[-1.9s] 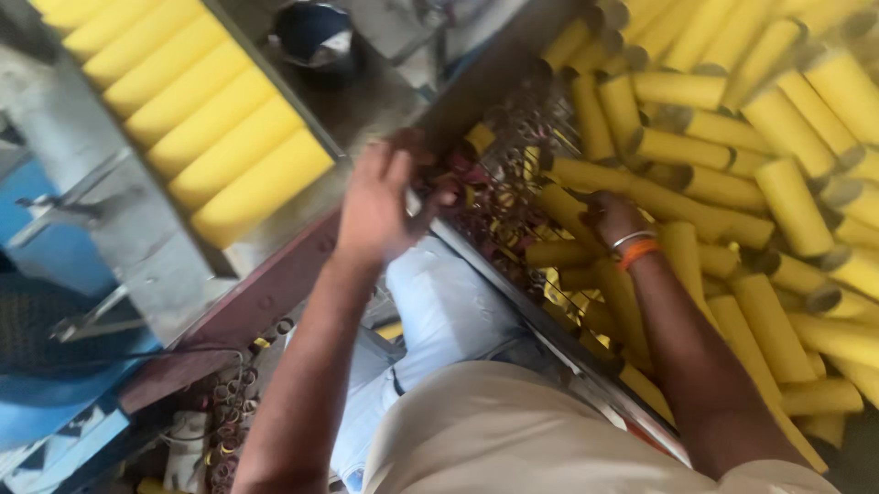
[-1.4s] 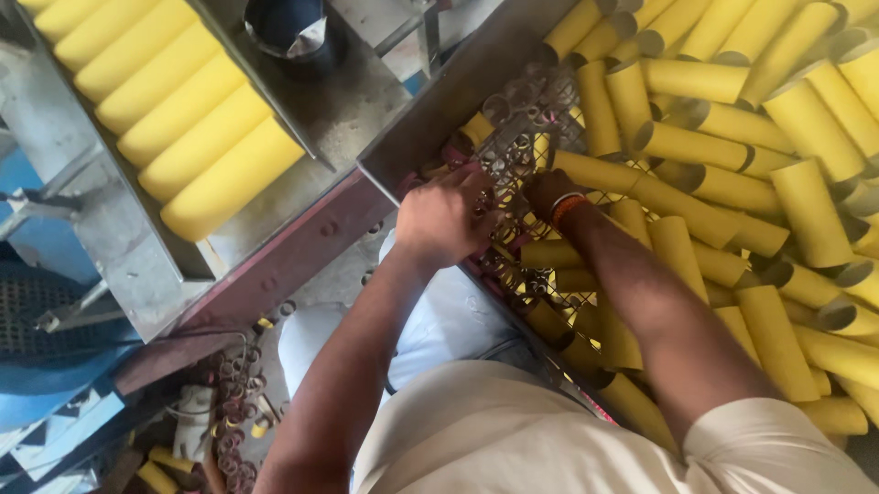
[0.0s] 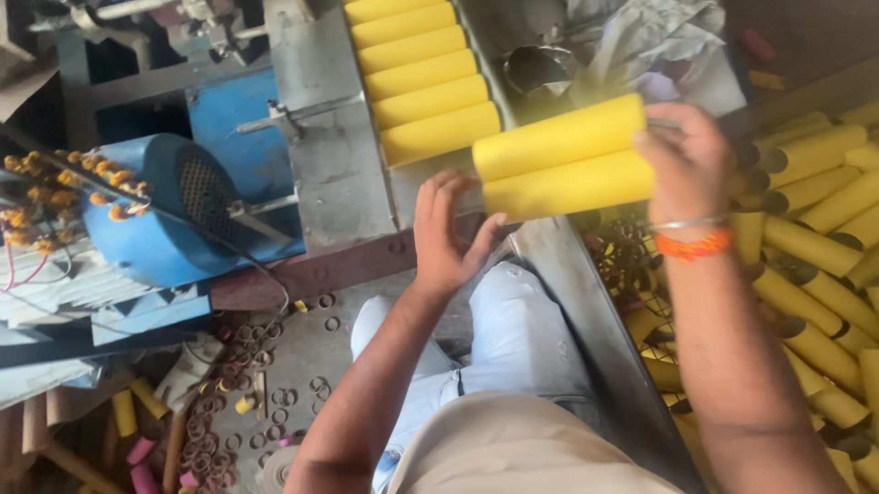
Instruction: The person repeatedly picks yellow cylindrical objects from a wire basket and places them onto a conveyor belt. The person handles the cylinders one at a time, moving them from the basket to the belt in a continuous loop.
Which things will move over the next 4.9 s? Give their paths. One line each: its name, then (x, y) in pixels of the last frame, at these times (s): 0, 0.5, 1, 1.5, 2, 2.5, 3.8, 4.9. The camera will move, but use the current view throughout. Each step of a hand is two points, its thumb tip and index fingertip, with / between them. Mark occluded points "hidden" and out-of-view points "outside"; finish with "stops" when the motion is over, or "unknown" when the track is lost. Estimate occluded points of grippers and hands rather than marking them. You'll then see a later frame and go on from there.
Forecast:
pair of yellow cardboard tubes: (563, 158) (463, 147) (431, 109) stops
pair of yellow cardboard tubes: hidden hidden hidden hidden (641, 361) (670, 372) (445, 139) (432, 77)
left hand: (506, 217)/(472, 178) (469, 196)/(451, 129) (594, 233)/(591, 193) (602, 264)/(602, 234) (612, 262)/(606, 226) (635, 267)/(621, 236) (463, 188)/(440, 99) (624, 244)/(625, 215)
right hand: (640, 138)/(652, 110) (572, 130)/(577, 126) (656, 308)/(654, 301) (620, 297)/(643, 275) (660, 331)/(656, 324) (700, 349)/(703, 353) (516, 117)/(512, 107) (614, 288)/(617, 273)

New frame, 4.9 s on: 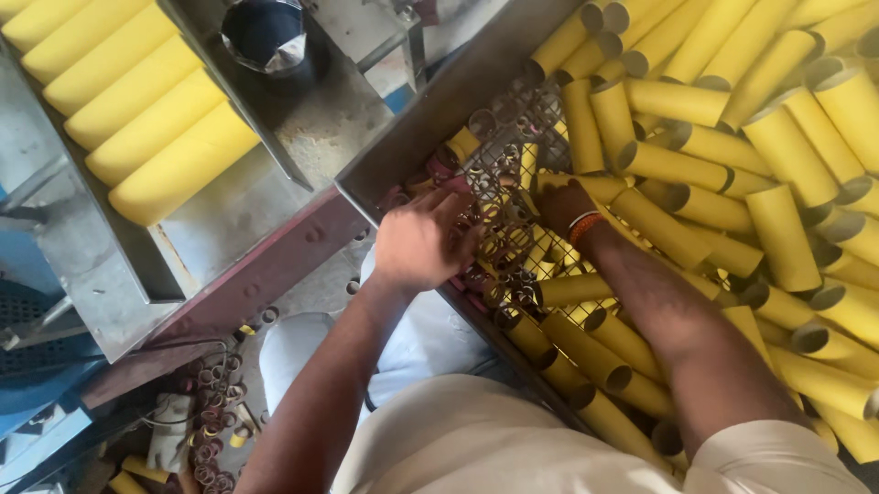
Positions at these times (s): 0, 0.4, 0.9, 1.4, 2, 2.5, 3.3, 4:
pair of yellow cardboard tubes: (580, 189) (581, 187) (561, 146) (243, 197) (189, 171) stops
pair of yellow cardboard tubes: hidden hidden hidden hidden hidden (659, 236) (653, 224) (620, 180)
left hand: (476, 229)/(467, 193) (479, 220)/(466, 196) (423, 256)/(391, 220) (298, 225)/(247, 178) (395, 216)/(361, 165) (482, 248)/(474, 205) (482, 250)/(476, 211) (490, 258)/(479, 196)
right hand: (539, 220)/(538, 203) (541, 206)/(544, 176) (680, 122)/(682, 89) (263, 150)/(254, 141) (604, 217)/(604, 204) (695, 243)/(731, 227) (683, 231)/(683, 225) (693, 169)/(704, 140)

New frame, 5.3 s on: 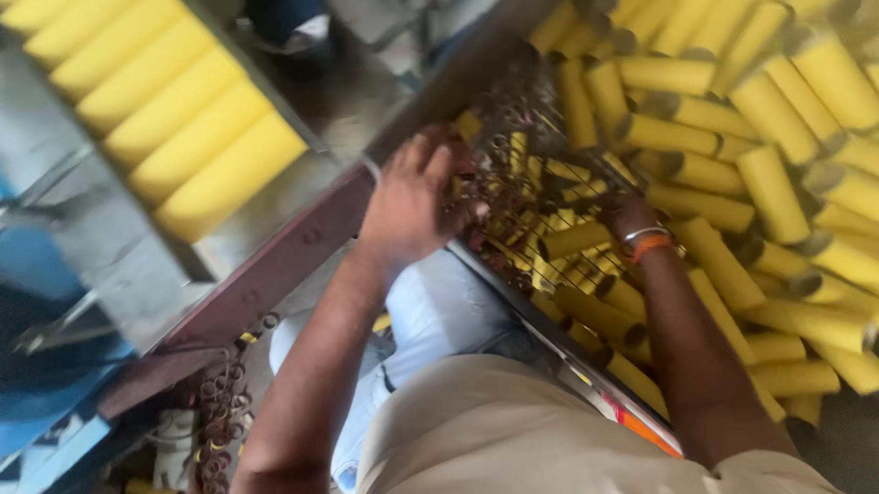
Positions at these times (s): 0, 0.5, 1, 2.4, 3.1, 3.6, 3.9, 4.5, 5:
pair of yellow cardboard tubes: hidden hidden (687, 194) (278, 158) (181, 112) stops
pair of yellow cardboard tubes: hidden hidden hidden hidden hidden hidden (591, 211) (412, 102) (269, 157)
left hand: (476, 208)/(456, 155) (496, 221)/(490, 179) (493, 227)/(483, 186) (315, 204)/(265, 153) (502, 237)/(495, 193) (499, 238)/(492, 204) (501, 229)/(490, 219) (363, 244)/(312, 229) (308, 201)/(252, 155)
right hand: (599, 214)/(601, 203) (579, 218)/(590, 194) (657, 202)/(661, 193) (337, 142)/(328, 126) (571, 248)/(567, 235) (560, 244)/(554, 244) (575, 205)/(574, 197) (504, 41)/outside (334, 95)/(332, 82)

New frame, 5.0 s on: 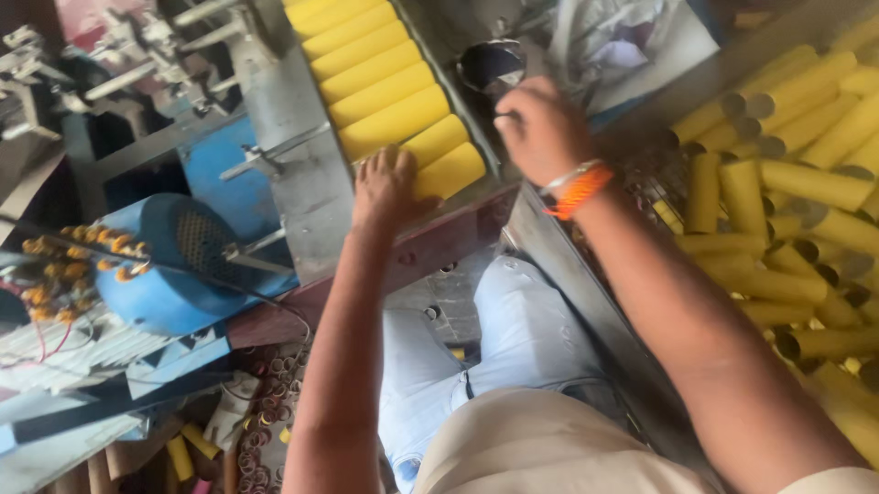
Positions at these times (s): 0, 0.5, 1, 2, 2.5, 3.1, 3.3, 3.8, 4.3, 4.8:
pair of yellow cardboard tubes: (426, 161) (348, 68) stops
pair of yellow cardboard tubes: hidden (667, 263) (643, 271) (636, 154) (411, 167) (386, 135) stops
pair of yellow cardboard tubes: hidden hidden hidden hidden hidden hidden hidden (673, 270) (635, 305) (562, 171)
left hand: (439, 204)/(410, 157) (505, 210)/(488, 165) (597, 254)/(588, 224) (553, 277)/(525, 274) (463, 213)/(410, 122) (525, 213)/(495, 139) (606, 253)/(596, 195) (609, 250)/(598, 212) (615, 255)/(609, 225) (484, 306)/(470, 285)
right hand: (503, 123)/(507, 113) (697, 275)/(704, 271) (674, 260)/(704, 246) (734, 130)/(745, 92) (451, 129)/(444, 115) (684, 268)/(687, 257) (645, 283)/(656, 263) (628, 297)/(624, 291) (647, 276)/(640, 247) (649, 151)/(647, 138)

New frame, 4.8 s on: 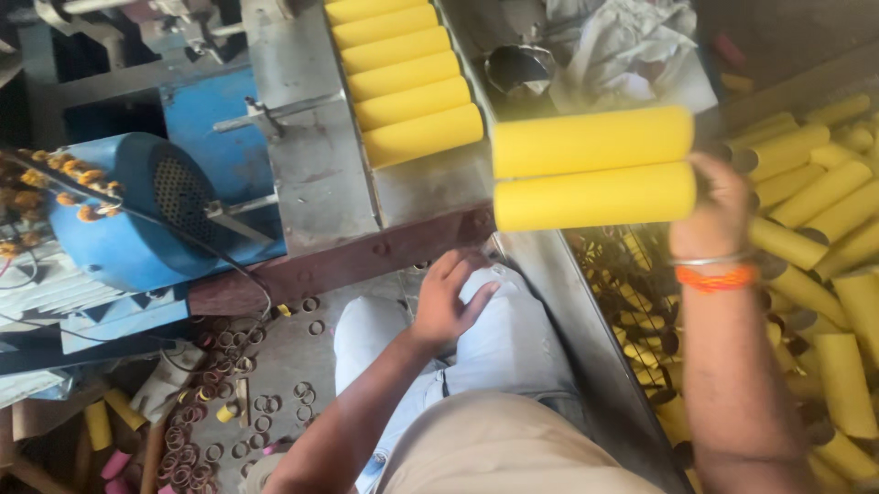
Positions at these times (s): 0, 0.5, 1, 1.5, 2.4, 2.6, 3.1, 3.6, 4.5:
pair of yellow cardboard tubes: (593, 169) (452, 159) (442, 155) (386, 35) stops
pair of yellow cardboard tubes: hidden hidden hidden (694, 323) (722, 215) (677, 193) (584, 164) (440, 158) (408, 119)
left hand: (494, 289)/(483, 267) (456, 221)/(438, 142) (438, 211)/(414, 127) (600, 268)/(610, 221) (599, 287)/(596, 270) (573, 316)/(594, 299) (487, 316)/(465, 310) (440, 212)/(412, 118) (607, 249)/(606, 220)
right hand: (672, 164)/(670, 152) (523, 148)/(499, 130) (667, 233)/(664, 225) (636, 321)/(641, 308) (791, 229)/(788, 217) (754, 201)/(755, 191) (654, 163)/(659, 148) (520, 144)/(503, 130) (599, 271)/(595, 264)

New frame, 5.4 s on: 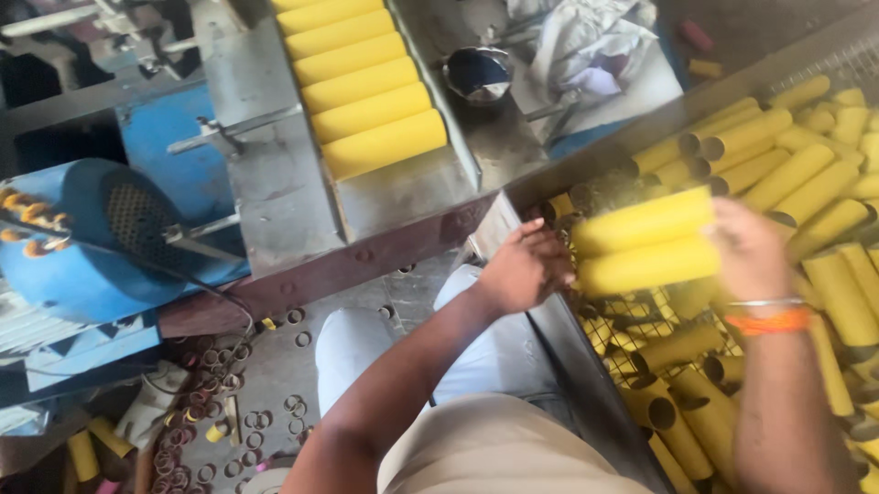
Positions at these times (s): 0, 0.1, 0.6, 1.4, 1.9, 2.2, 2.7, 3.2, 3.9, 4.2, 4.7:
pair of yellow cardboard tubes: (646, 243) (680, 208) (464, 198) (411, 181) (368, 121) stops
pair of yellow cardboard tubes: hidden hidden hidden hidden (681, 244) (687, 239) (644, 232) (625, 282) (420, 171) (405, 177) (388, 158)
left hand: (565, 284)/(567, 274) (553, 307)/(559, 303) (476, 321)/(450, 298) (444, 223)/(409, 145) (562, 263)/(563, 228) (560, 265)/(554, 235) (558, 257)/(538, 242) (586, 256)/(576, 224) (450, 227)/(402, 132) (414, 226)/(379, 149) (570, 270)/(574, 214)
right hand: (705, 229)/(706, 203) (763, 204)/(774, 172) (534, 172)/(535, 141) (601, 242)/(602, 229) (640, 306)/(662, 290) (692, 261)/(711, 234) (647, 220)/(644, 208) (655, 271)/(651, 261) (479, 135)/(474, 115) (510, 171)/(511, 158) (639, 336)/(644, 317)

